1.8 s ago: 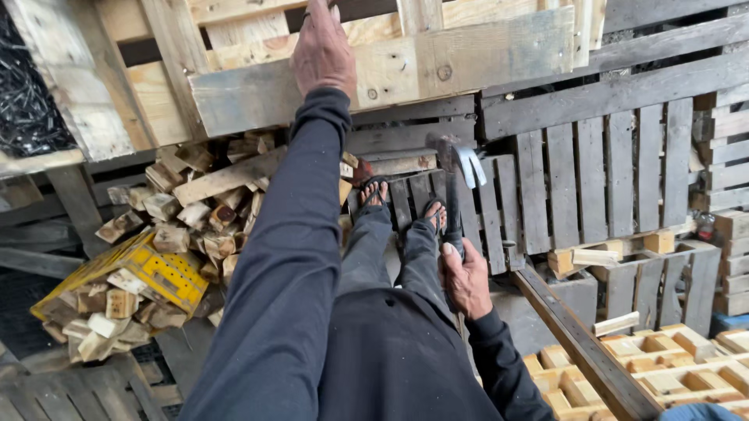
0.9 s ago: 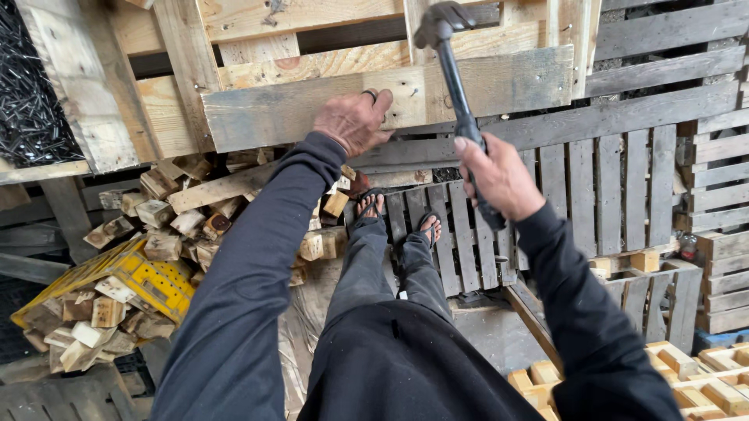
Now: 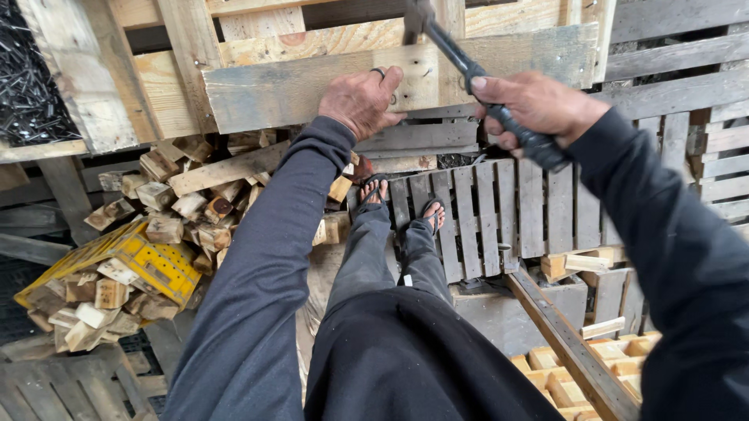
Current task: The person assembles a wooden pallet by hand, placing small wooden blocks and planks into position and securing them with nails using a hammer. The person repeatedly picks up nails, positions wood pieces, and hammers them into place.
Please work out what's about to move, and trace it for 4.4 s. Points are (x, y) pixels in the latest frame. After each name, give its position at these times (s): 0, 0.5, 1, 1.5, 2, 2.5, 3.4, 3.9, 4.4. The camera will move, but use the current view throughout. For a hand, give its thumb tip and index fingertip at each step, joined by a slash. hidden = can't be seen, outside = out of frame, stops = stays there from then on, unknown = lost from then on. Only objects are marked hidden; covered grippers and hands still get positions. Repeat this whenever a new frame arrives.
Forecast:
claw hammer with black grip: (468, 68) (492, 87) (491, 178) (544, 191) (452, 171) (487, 191) (632, 191) outside (566, 117)
gray-stained plank with blocks: (404, 77) (404, 79) (402, 76) (387, 84) (357, 87) (396, 82) (391, 79) stops
small bunch of nails: hidden hidden hidden (339, 32) (280, 48) (332, 41) (352, 24) (347, 22) hidden
left hand: (405, 119)/(392, 78) (405, 98)/(381, 63) (348, 27)/(347, 23) (341, 39)/(339, 30) (290, 40)/(291, 43) (339, 34)/(333, 32) (355, 19)/(350, 21) (353, 26)/(344, 14) (354, 19)/(345, 18)
right hand: (480, 82)/(483, 116) (487, 135)/(492, 150) (470, 227)/(472, 226) (516, 236)/(522, 230) (464, 220)/(479, 203) (484, 231)/(487, 229) (655, 183)/(630, 175) outside/(730, 152) (522, 189)/(514, 178)

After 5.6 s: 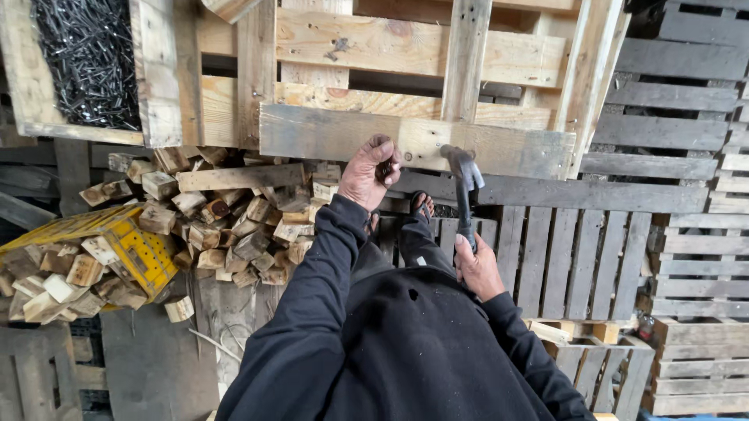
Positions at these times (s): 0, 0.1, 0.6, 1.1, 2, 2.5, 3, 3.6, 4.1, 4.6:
claw hammer with black grip: (463, 205) (463, 207) (465, 202) (454, 195) (443, 131) (441, 124) (463, 181) (446, 187) (454, 188) (453, 188)
small bunch of nails: (384, 171) (389, 168) (392, 136) (399, 131) hidden hidden hidden hidden hidden hidden
left hand: (386, 144)/(385, 149) (389, 144)/(386, 148) (407, 139)/(407, 130) (410, 133)/(410, 126) (383, 88)/(377, 95) (384, 89)/(378, 93) (382, 89)/(376, 94) (382, 89)/(376, 91) (386, 92)/(379, 96) (380, 91)/(374, 91)
right hand: (456, 236)/(458, 246) (458, 238)/(459, 245) (465, 237)/(464, 247) (463, 230)/(466, 243) (473, 140)/(476, 169) (472, 133)/(473, 165) (460, 220)/(469, 221) (450, 220)/(456, 233) (465, 213)/(466, 232) (463, 213)/(462, 225)

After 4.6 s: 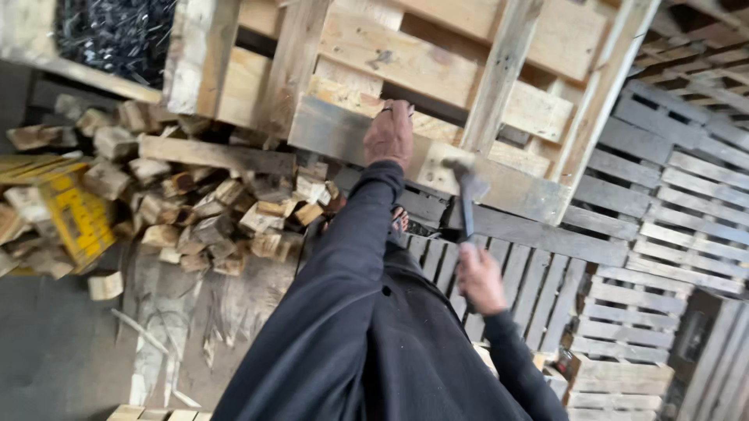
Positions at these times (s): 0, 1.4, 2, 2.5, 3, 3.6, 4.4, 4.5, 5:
claw hammer with black grip: (467, 220) (454, 81) (435, 99) stops
gray-stained plank with blocks: (431, 161) (422, 146) (431, 144) (443, 149) (440, 157) (443, 157) (439, 157) stops
small bunch of nails: hidden hidden (285, 112) (291, 116) (289, 131) (294, 121) (290, 120) stops
left hand: (409, 115)/(404, 113) (284, 141)/(285, 135) (300, 109)/(291, 118) (307, 117)/(300, 118) (304, 127)/(297, 122) stops
right hand: (464, 242)/(459, 252) (475, 113)/(490, 96) (352, 185)/(360, 152) (352, 157)/(358, 145) (346, 159)/(353, 151) (354, 164)/(352, 154) (353, 158)/(349, 144) (347, 157)/(351, 147) (347, 157)/(353, 141)

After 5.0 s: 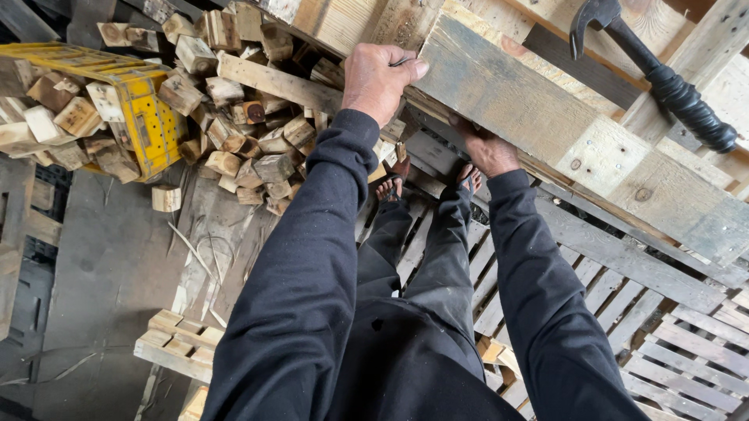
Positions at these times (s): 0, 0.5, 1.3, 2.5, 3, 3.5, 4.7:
claw hammer with black grip: (647, 64) (647, 64) (656, 58) (562, 212) (536, 188) (556, 199) (513, 198)
gray-stained plank with blocks: (585, 143) (586, 143) (607, 143) stops
small bunch of nails: (401, 61) (400, 60) (413, 173) (455, 72) (468, 75) (478, 90) hidden
left hand: (423, 65)/(414, 58) (421, 65)/(413, 56) (402, 148)/(415, 138) (479, 74)/(472, 72) (478, 85)/(480, 76) (480, 90)/(483, 88) (441, 128)/(473, 34)
right hand: (450, 122)/(460, 103) (449, 120)/(454, 101) (689, 123)/(684, 114) (524, 257)/(522, 261) (513, 226)/(515, 234) (534, 245)/(529, 245) (501, 235)/(494, 246)

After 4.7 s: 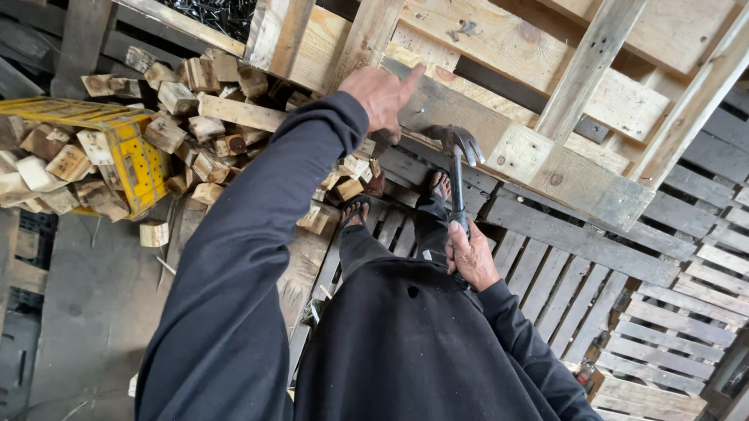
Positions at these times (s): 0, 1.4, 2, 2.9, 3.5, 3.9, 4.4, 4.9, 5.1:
claw hammer with black grip: (458, 193) (453, 195) (442, 190) (521, 216) (458, 172) (524, 197) (489, 169) (454, 158) (469, 158)
left hand: (396, 143)/(411, 69) (410, 134)/(417, 68) (380, 88)/(365, 71) (354, 58)/(342, 67) (348, 57)/(346, 56) (354, 52)/(343, 40) (349, 56)/(335, 52) (360, 39)/(357, 46) (396, 60)/(391, 56)
right hand: (453, 224)/(451, 235) (449, 227)/(445, 229) (430, 223)/(431, 219) (457, 217)/(452, 217) (461, 206)/(460, 215) (484, 192)/(480, 198) (479, 184)/(477, 185) (464, 202)/(464, 216) (469, 204)/(468, 208)

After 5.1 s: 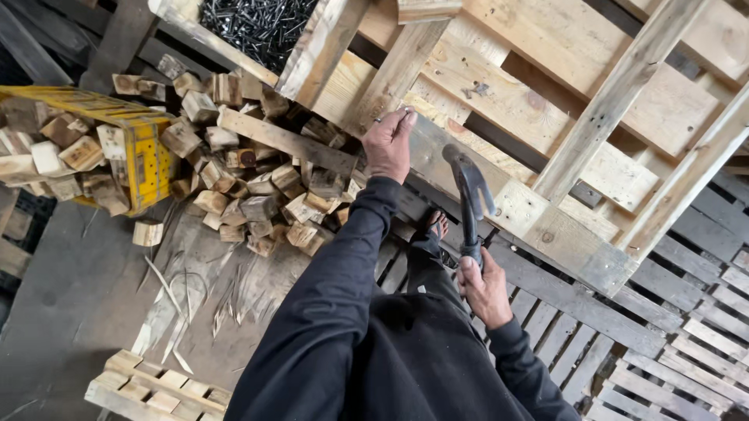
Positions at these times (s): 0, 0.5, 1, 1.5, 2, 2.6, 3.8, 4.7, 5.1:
claw hammer with black grip: (468, 210) (465, 188) (465, 174) (478, 183) (474, 179) (536, 118) hidden hidden hidden
gray-stained plank with blocks: (509, 201) (509, 201) (509, 201) (509, 201) (509, 201) (509, 201) (442, 193) (175, 410) (131, 401)
left hand: (412, 115)/(408, 110) (420, 119)/(418, 109) (367, 100)/(353, 90) (360, 107)/(351, 106) (359, 109)/(354, 109) (352, 101)/(352, 107) (374, 221)/(386, 221) outside/(172, 415) (140, 408)/(159, 373)
right hand: (463, 254)/(462, 257) (462, 231)/(463, 230) (457, 212)/(463, 218) (472, 203)/(471, 204) (466, 197)/(469, 205) (551, 179)/(566, 163) (486, 208)/(475, 193) (184, 390)/(168, 384) (88, 374)/(87, 396)

